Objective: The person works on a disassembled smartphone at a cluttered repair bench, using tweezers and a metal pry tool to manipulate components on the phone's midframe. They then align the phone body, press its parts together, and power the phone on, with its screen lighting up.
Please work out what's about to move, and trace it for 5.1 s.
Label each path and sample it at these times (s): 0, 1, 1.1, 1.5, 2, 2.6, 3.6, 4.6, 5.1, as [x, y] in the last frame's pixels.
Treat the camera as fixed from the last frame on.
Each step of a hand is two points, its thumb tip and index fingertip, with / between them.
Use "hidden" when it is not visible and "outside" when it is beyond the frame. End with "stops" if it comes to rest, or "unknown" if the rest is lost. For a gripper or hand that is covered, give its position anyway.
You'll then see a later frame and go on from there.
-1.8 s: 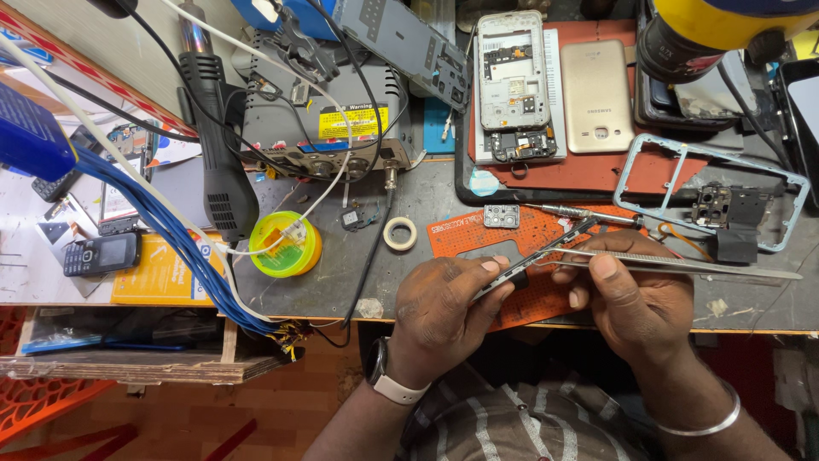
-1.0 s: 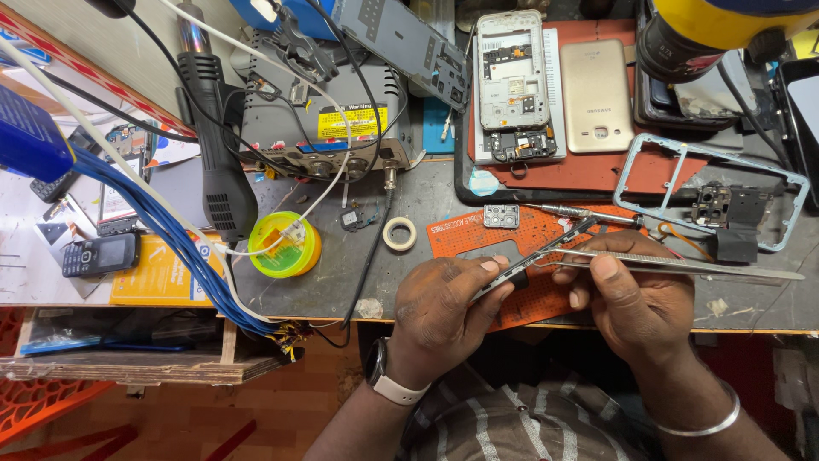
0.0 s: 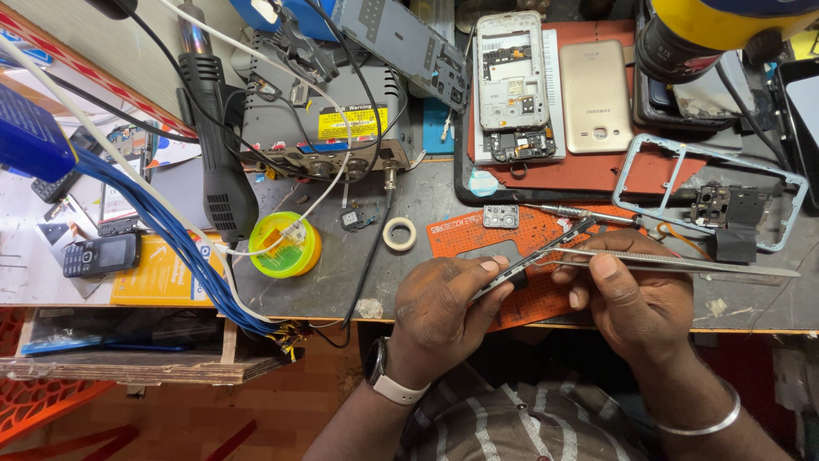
disassembled smartphone body: [532, 259] [533, 259] [533, 259] [534, 257] [505, 249] [463, 235] [481, 230] stops
curved metal tweezers: [669, 264] [666, 265] [665, 265] [668, 266] [716, 286] [702, 312] [726, 425] [682, 317] [638, 328]
left hand: [510, 290]/[493, 266] [510, 289]/[494, 267] [510, 290]/[494, 267] [510, 288]/[494, 266] [489, 280]/[464, 262] [435, 271]/[402, 253] [461, 259]/[433, 237] stops
right hand: [605, 261]/[582, 258] [602, 263]/[578, 260] [602, 263]/[578, 260] [604, 263]/[582, 257] [699, 277]/[656, 273] [618, 281]/[613, 261] [687, 420]/[678, 399] [626, 314]/[625, 289] [593, 314]/[599, 295]

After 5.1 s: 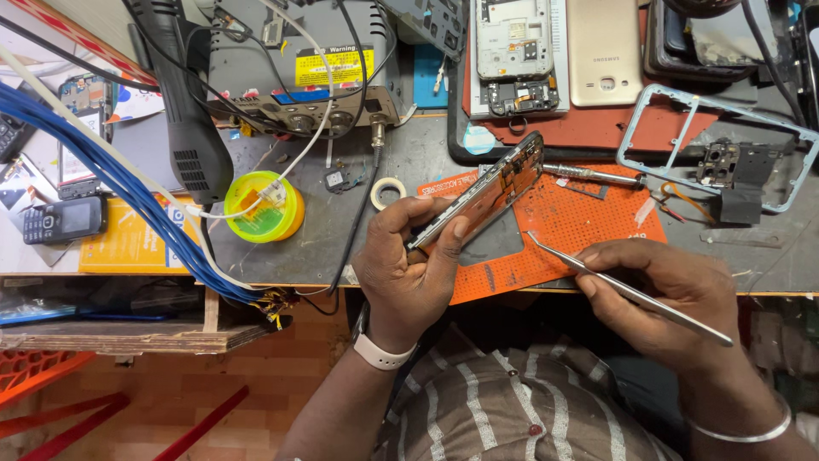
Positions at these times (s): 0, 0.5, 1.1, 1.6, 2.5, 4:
disassembled smartphone body: [480, 193] [481, 193] [483, 196] [524, 217] [537, 239] [538, 239]
curved metal tweezers: [632, 293] [624, 292] [627, 289] [697, 312] [644, 340] [642, 341]
left hand: [459, 225]/[428, 202] [460, 226]/[429, 202] [466, 225]/[437, 204] [508, 256]/[496, 235] [526, 279]/[516, 234] [525, 279]/[523, 244]
right hand: [588, 280]/[595, 261] [581, 279]/[589, 261] [585, 277]/[592, 259] [650, 295]/[656, 279] [601, 315]/[615, 287] [600, 318]/[613, 291]

